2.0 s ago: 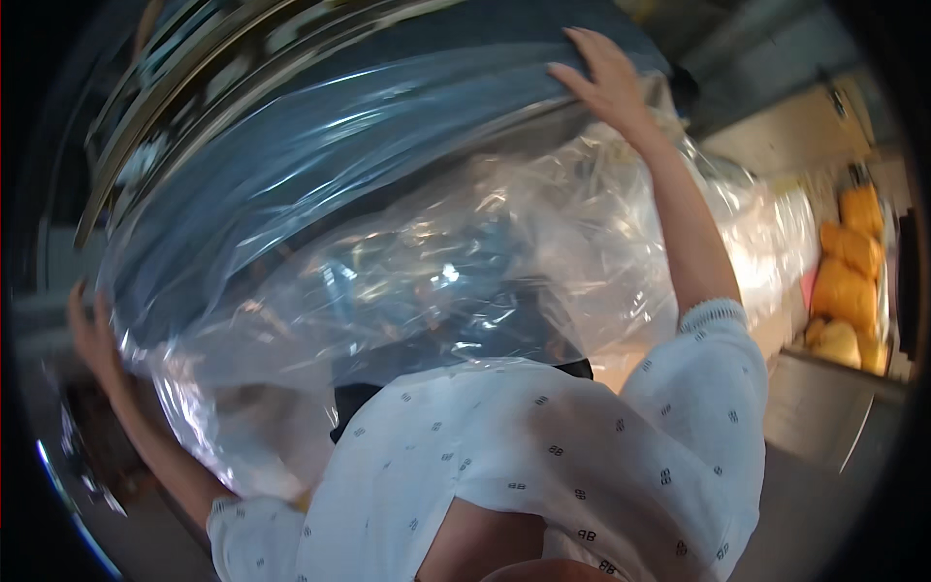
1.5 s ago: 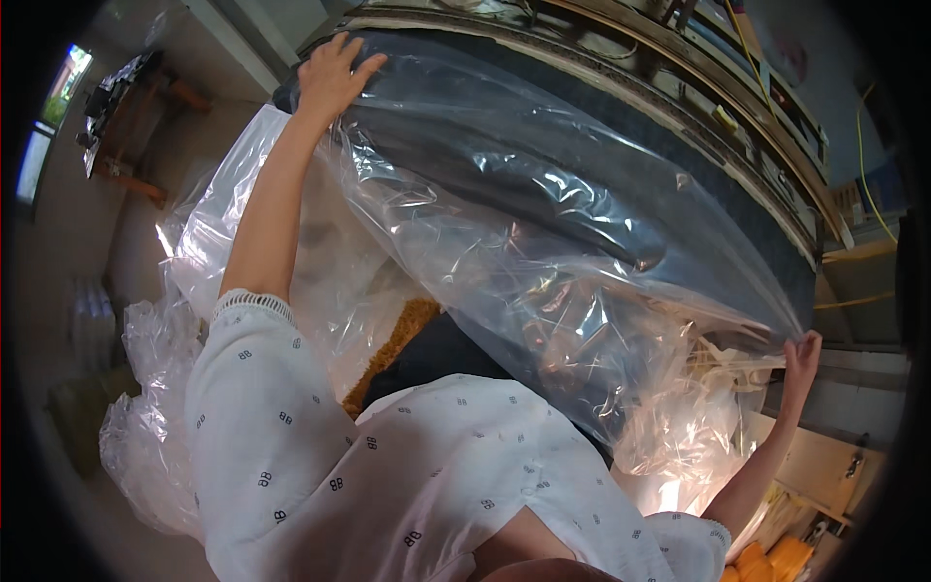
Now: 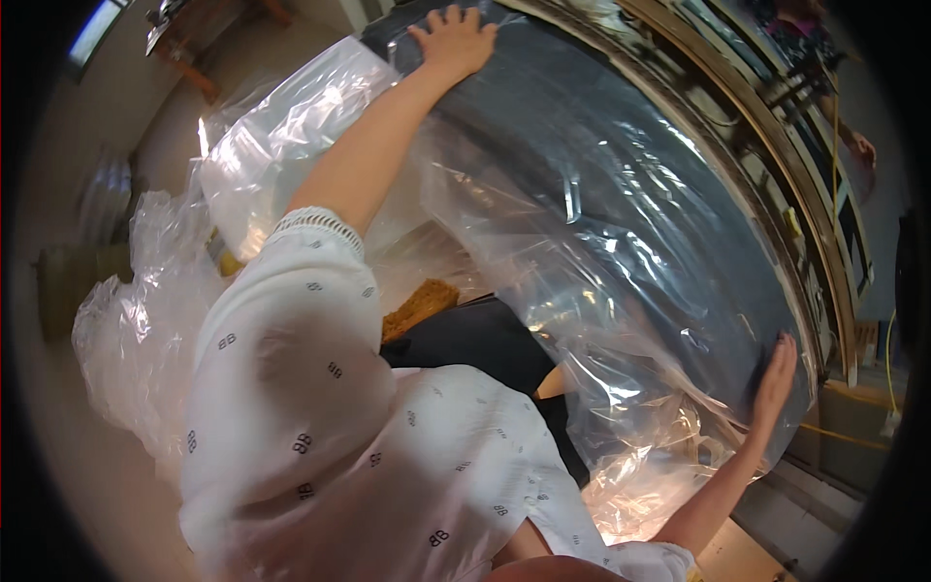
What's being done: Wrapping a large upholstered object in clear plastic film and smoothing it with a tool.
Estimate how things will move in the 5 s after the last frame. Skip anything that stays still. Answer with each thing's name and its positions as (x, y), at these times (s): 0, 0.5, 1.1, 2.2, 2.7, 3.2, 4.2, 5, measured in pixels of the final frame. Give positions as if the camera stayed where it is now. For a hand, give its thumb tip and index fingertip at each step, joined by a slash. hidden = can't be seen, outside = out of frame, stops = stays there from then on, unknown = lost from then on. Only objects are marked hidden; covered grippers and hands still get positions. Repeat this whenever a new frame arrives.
clear plastic sheet: (604, 247) (656, 213) stops
clear plastic sheet: (284, 138) (310, 145) (330, 147) (320, 178) (397, 248) (635, 504) (575, 363) (555, 288)
left hand: (494, 31)/(476, 12) (381, 79)/(365, 94) (303, 123)/(308, 117) (312, 164)/(324, 138) (465, 545)/(522, 567) (686, 331)/(702, 311) (414, 211)/(442, 185) (444, 59)/(438, 55)
right hand: (783, 348)/(786, 334) (786, 362)/(795, 348) (792, 357)/(800, 344) (356, 338)/(326, 307) (376, 179)/(364, 186) outside (774, 485)/(780, 475) (754, 445)/(747, 450)

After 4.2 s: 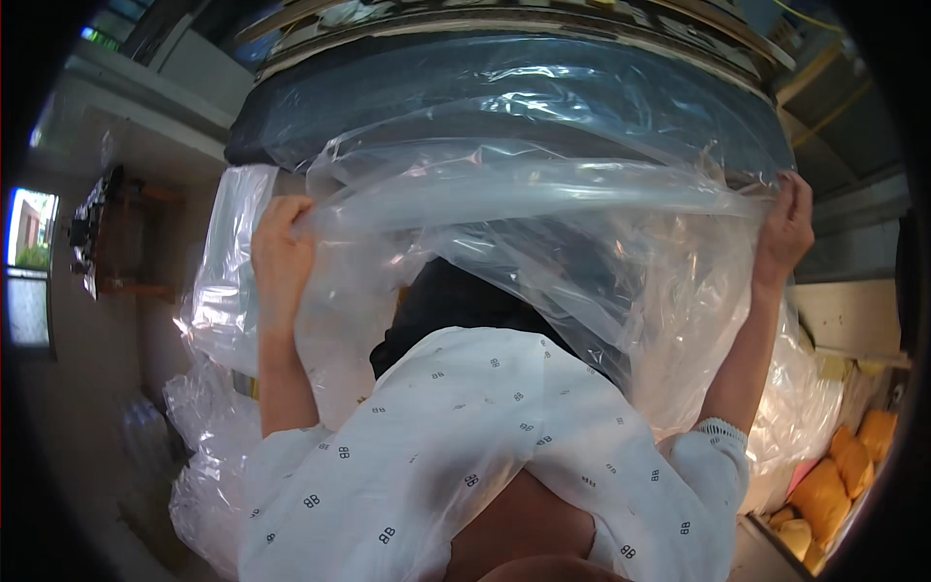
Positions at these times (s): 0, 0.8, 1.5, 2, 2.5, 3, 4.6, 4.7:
clear plastic sheet: (516, 116) (516, 116) (516, 116) (516, 116) (516, 116) (516, 116) (550, 127) (550, 128)
clear plastic sheet: (531, 247) (452, 201) (451, 176) (430, 186) (450, 192) (465, 188) (545, 158) (547, 152)
left hand: (309, 228)/(310, 198) (279, 134)/(276, 135) (319, 74)/(310, 77) (279, 100)/(275, 104) (290, 94)/(283, 89) (291, 87)/(286, 90) (228, 101)/(231, 103) (236, 98)/(234, 102)
right hand: (789, 183)/(786, 170) (745, 178)/(745, 187) (738, 187)/(743, 191) (738, 253)/(740, 247) (762, 332)/(764, 333) (804, 309)/(799, 303) (779, 105)/(783, 106) (776, 108)/(779, 108)

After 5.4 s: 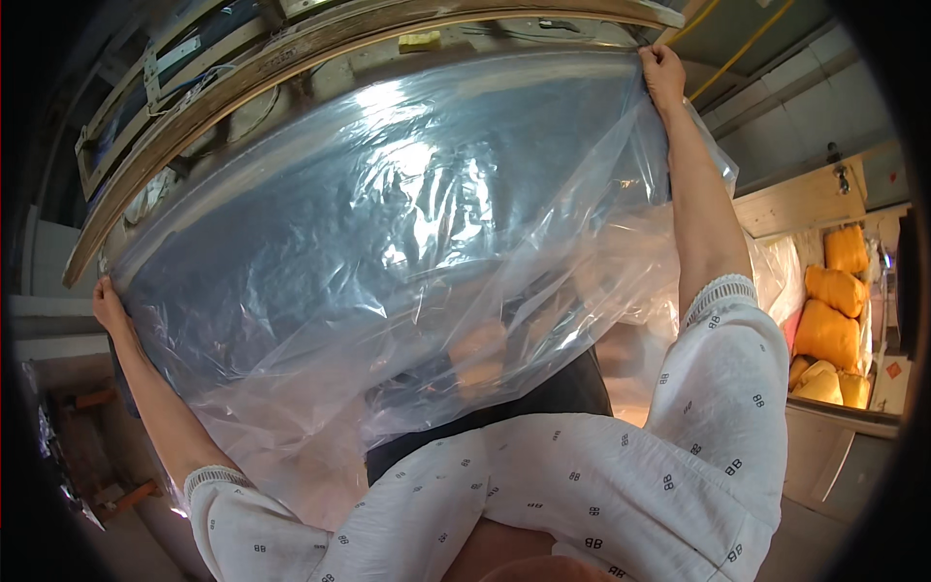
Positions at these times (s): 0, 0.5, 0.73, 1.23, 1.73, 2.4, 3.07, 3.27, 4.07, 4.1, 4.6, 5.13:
clear plastic sheet: (415, 218) (421, 219) (429, 217) (471, 239) (648, 424) (500, 425) (627, 435) (661, 368) (465, 258) (452, 264) (377, 255) (389, 368)
clear plastic sheet: (422, 255) (425, 251) (430, 251) (452, 265) (594, 406) (433, 431) (536, 443) (537, 406) (371, 375) (361, 366) (354, 364) (366, 383)
left hand: (105, 276)/(107, 277) (93, 301)/(102, 296) (86, 309)/(98, 300) (76, 319)/(69, 319) (698, 249)/(687, 212) unknown
right hand: (641, 50)/(645, 53) (652, 43)/(660, 51) (663, 40)/(664, 48) (680, 112)/(679, 127) (797, 271)/(786, 265) (605, 304)/(617, 280) (775, 433)/(775, 431) (842, 269)/(842, 264) (687, 103)/(681, 102) (689, 100)/(679, 105) (292, 283)/(250, 222) (624, 236)/(606, 221)

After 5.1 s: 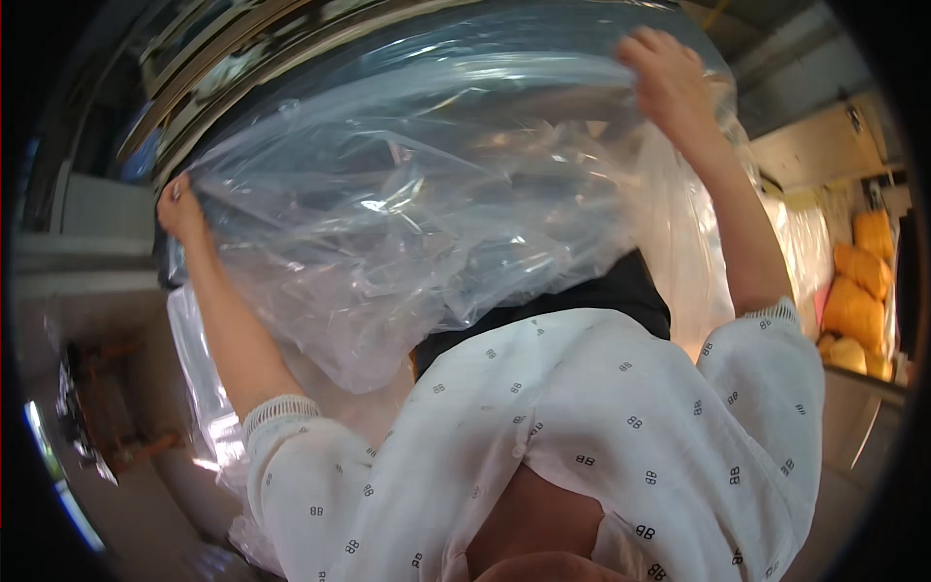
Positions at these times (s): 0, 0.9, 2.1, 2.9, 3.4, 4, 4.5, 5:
clear plastic sheet: (465, 145) (504, 146) (529, 141) (518, 160) (463, 130) (470, 106) (484, 102) (479, 127)
clear plastic sheet: (429, 211) (496, 173) (525, 159) (514, 180) (464, 157) (471, 134) (480, 123) (473, 154)
left hand: (182, 174)/(178, 178) (158, 230)/(153, 232) (152, 249)/(147, 255) (174, 347)/(161, 334) (130, 235)/(138, 229) (155, 178)/(154, 182) (132, 203)/(140, 199) (104, 259)/(108, 262)
right hand: (648, 73)/(631, 58) (727, 74)/(731, 47) (663, 24)/(665, 27) (634, 8)/(634, 2) outside outside outside (670, 31)/(676, 38)

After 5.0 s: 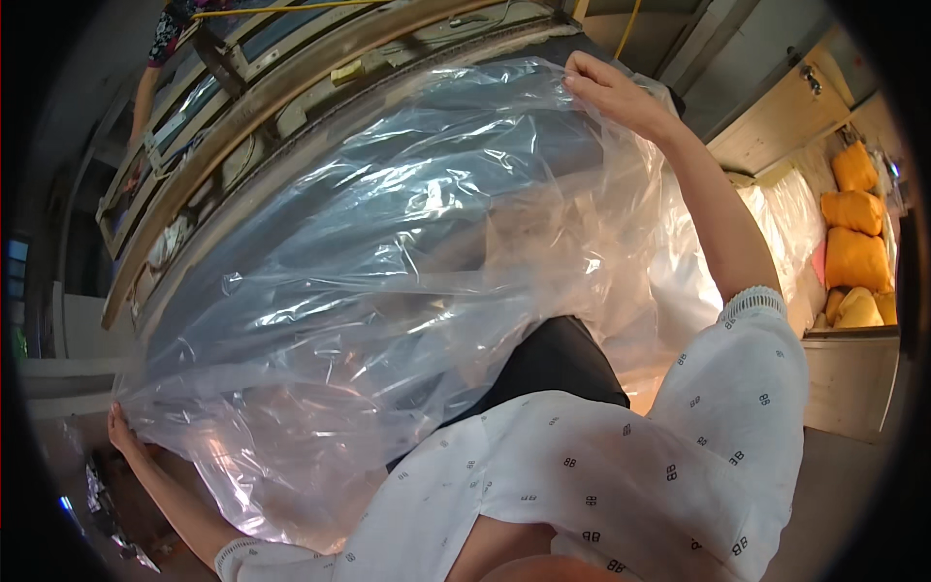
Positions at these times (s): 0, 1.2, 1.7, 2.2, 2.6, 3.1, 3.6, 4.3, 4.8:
clear plastic sheet: (393, 262) (367, 281) (370, 252) (374, 247) (368, 245) (368, 242) (422, 263) (469, 355) (514, 358)
clear plastic sheet: (393, 291) (372, 308) (374, 283) (377, 279) (371, 276) (369, 269) (425, 292) (442, 371) (479, 388)
left hand: (113, 402)/(117, 402) (142, 351)/(142, 349) (137, 326)/(137, 325) (142, 318)/(143, 327) (125, 344)/(134, 340) (111, 364)/(113, 362) (277, 175)/(253, 141) (125, 530)/(117, 522) (152, 350)/(149, 346)
right hand: (570, 86)/(579, 92) (530, 31)/(533, 32) (520, 24)/(525, 25) (531, 24)/(554, 22) (541, 7)/(553, 11) (545, 47)/(564, 53) (550, 112)/(566, 125) (529, 226)/(527, 219) (730, 288)/(734, 281)

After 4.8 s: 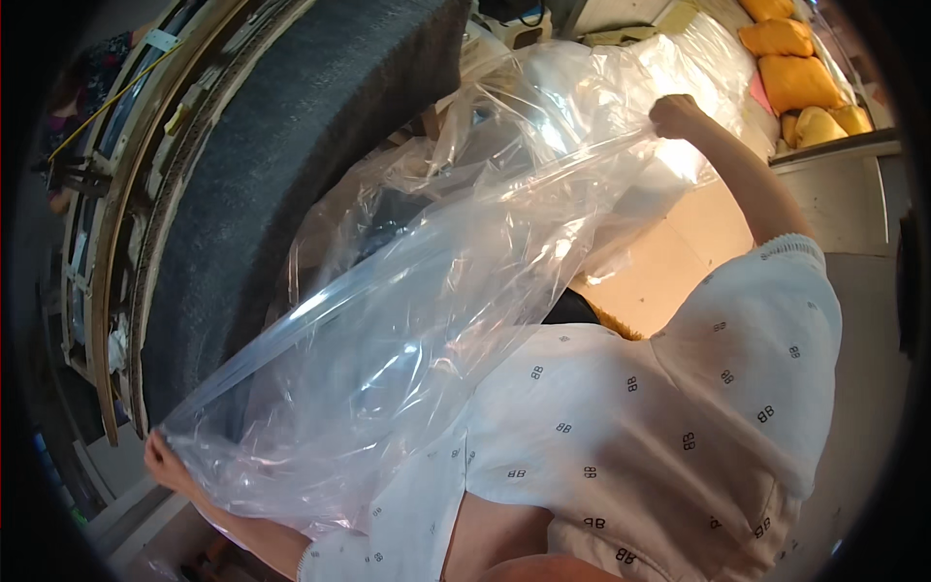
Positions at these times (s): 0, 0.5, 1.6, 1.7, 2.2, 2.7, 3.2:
clear plastic sheet: (422, 291) (341, 154) (289, 248) (310, 228) (325, 274) (349, 243) (297, 247)
clear plastic sheet: (400, 335) (350, 273) (307, 369) (311, 351) (325, 274) (355, 257) (304, 266)
left hand: (153, 439)/(151, 438) (158, 407)/(162, 409) (157, 416)/(161, 418) (153, 409)/(155, 411) (155, 398)/(158, 400) (172, 439)/(173, 439) (175, 442)/(176, 442)

